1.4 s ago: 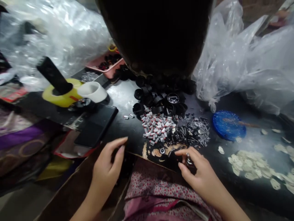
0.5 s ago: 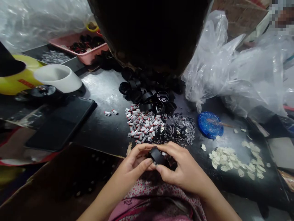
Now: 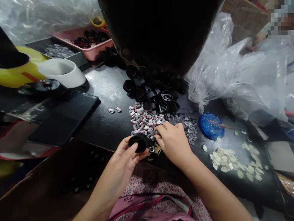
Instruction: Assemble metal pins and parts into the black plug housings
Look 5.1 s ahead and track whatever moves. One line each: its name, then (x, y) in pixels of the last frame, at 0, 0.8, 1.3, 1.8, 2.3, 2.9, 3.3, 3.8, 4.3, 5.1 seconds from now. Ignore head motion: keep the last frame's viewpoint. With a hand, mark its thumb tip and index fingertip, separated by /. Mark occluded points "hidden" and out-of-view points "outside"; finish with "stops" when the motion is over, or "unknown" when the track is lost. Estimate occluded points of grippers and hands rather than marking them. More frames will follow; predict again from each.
black round plug housing: (138, 143) (151, 143) (155, 137) (159, 146) (168, 147) (179, 148) (183, 146) (181, 154) (173, 157) (169, 149)
small dark-handled screwdriver: (175, 147) (178, 133) (187, 144) (188, 151) (229, 131) (232, 140) (213, 149) (207, 159) (195, 154) (190, 157)
small white and red insert with spring: hidden hidden (167, 141) (176, 146) (220, 127) (215, 133) (194, 143) (190, 152) hidden hidden
left hand: (139, 142)/(140, 138) (150, 142)/(152, 137) (154, 137)/(156, 134) (165, 146)/(162, 139) (167, 145)/(166, 140) (178, 145)/(175, 141) (181, 147)/(183, 144) (176, 154)/(178, 147) (171, 156)/(171, 151) (168, 149)/(166, 143)
right hand: (157, 134)/(156, 132) (174, 133)/(173, 131) (174, 140)/(172, 139) (179, 148)/(181, 149) (223, 128)/(223, 128) (219, 133)/(218, 137) (198, 143)/(198, 146) (192, 160)/(188, 155) (185, 151)/(181, 153) (181, 152)/(178, 149)

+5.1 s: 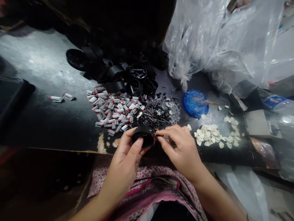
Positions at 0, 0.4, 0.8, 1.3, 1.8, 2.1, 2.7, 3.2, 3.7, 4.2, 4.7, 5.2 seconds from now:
black round plug housing: (143, 136) (146, 141) (145, 145) (146, 145) (140, 142) (144, 144) (147, 139) (147, 136) (158, 137) stops
small dark-handled screwdriver: (170, 141) (174, 143) (172, 145) (171, 152) (166, 148) (170, 150) (172, 128) (176, 140) (175, 145) (168, 148) (175, 147) (170, 149)
left hand: (143, 137)/(142, 129) (143, 136)/(146, 132) (144, 139)/(148, 135) (146, 139)/(151, 135) (138, 137)/(140, 133) (140, 143)/(146, 137) (146, 137)/(148, 130) (148, 134)/(150, 130) (158, 143)/(158, 133) (158, 146)/(159, 135) (158, 142)/(159, 133) (160, 144)/(160, 135)
right hand: (160, 137)/(156, 135) (159, 139)/(159, 139) (156, 146)/(158, 146) (160, 145)/(157, 146) (162, 154)/(153, 144) (163, 154)/(155, 151) (169, 127)/(169, 129) (163, 136)/(164, 137) (166, 138)/(162, 141) (165, 142)/(162, 146) (167, 141)/(164, 143) (165, 142)/(162, 144)

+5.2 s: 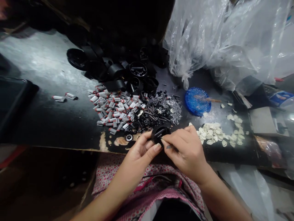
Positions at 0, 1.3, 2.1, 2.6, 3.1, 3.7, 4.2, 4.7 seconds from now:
black round plug housing: (160, 136) (155, 131) (159, 134) (155, 140) hidden hidden hidden hidden
black round plug housing: (117, 87) (117, 87) (117, 87) (117, 87) (117, 87) (131, 117) (116, 132) (110, 129)
small dark-handled screwdriver: (171, 147) (186, 135) (172, 147) (168, 155) (157, 152) (162, 136) (151, 122) (147, 115)
small flat cream plate: (191, 125) hidden (162, 136) (157, 142) hidden hidden hidden hidden
left hand: (160, 143)/(160, 133) (153, 134)/(156, 128) (158, 140)/(158, 131) (156, 139)/(153, 137) (50, 158)/(45, 144) (122, 128)/(127, 123) (108, 134)/(112, 124) (103, 129)/(105, 122)
right hand: (165, 141)/(163, 143) (178, 132)/(178, 133) (166, 140)/(163, 142) (160, 148)/(157, 150) (145, 151)/(139, 151) (146, 138)/(144, 132) (136, 123)/(136, 121) (136, 116)/(135, 116)

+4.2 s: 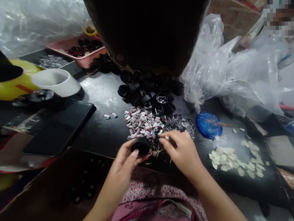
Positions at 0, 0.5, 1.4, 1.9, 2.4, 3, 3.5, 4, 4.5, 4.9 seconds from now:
black round plug housing: (141, 147) (137, 144) (147, 145) (152, 149) (159, 148) (159, 148) (172, 152) (169, 154) (169, 175) (155, 157)
small dark-handled screwdriver: (171, 141) (166, 135) (173, 136) (182, 151) (230, 137) (221, 131) (210, 149) (201, 155) (195, 169) (178, 151)
small white and red insert with spring: hidden hidden hidden (167, 146) (220, 136) (213, 129) (192, 145) (183, 151) hidden hidden
left hand: (140, 148)/(141, 140) (137, 144)/(138, 138) (149, 144)/(150, 138) (154, 148)/(154, 143) (164, 147)/(161, 139) (163, 147)/(162, 142) (176, 149)/(177, 147) (170, 155)/(172, 148) (171, 170)/(171, 165) (158, 154)/(160, 152)
right hand: (159, 141)/(159, 139) (158, 135)/(157, 134) (168, 135)/(167, 134) (169, 148)/(170, 148) (222, 132)/(222, 134) (216, 128)/(216, 129) (196, 144)/(197, 148) (187, 152)/(187, 154) (180, 172)/(181, 175) (174, 149)/(176, 149)

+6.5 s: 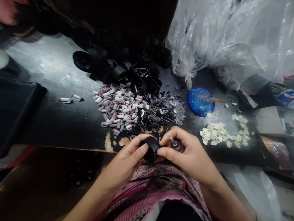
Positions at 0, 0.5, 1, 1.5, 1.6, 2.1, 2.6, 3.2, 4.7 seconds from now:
black round plug housing: (150, 149) (146, 143) (148, 148) (135, 140) (135, 138) (144, 138) (148, 139) (158, 137) (163, 137)
small dark-handled screwdriver: (176, 144) (171, 148) (173, 152) (166, 137) (162, 132) (174, 140) (175, 144) (174, 147) (205, 137)
left hand: (149, 143)/(154, 140) (144, 138)/(147, 133) (145, 146)/(149, 141) (134, 139)/(135, 132) (135, 139)/(136, 131) (144, 137)/(147, 132) (149, 137)/(149, 132) (157, 144)/(157, 133) (160, 138)/(160, 131)
right hand: (157, 148)/(161, 147) (163, 152)/(157, 144) (166, 156)/(162, 160) (162, 135)/(162, 135) (161, 132)/(161, 134) (162, 138)/(161, 138) (165, 139)/(162, 138) (166, 139)/(162, 143) (193, 132)/(190, 133)

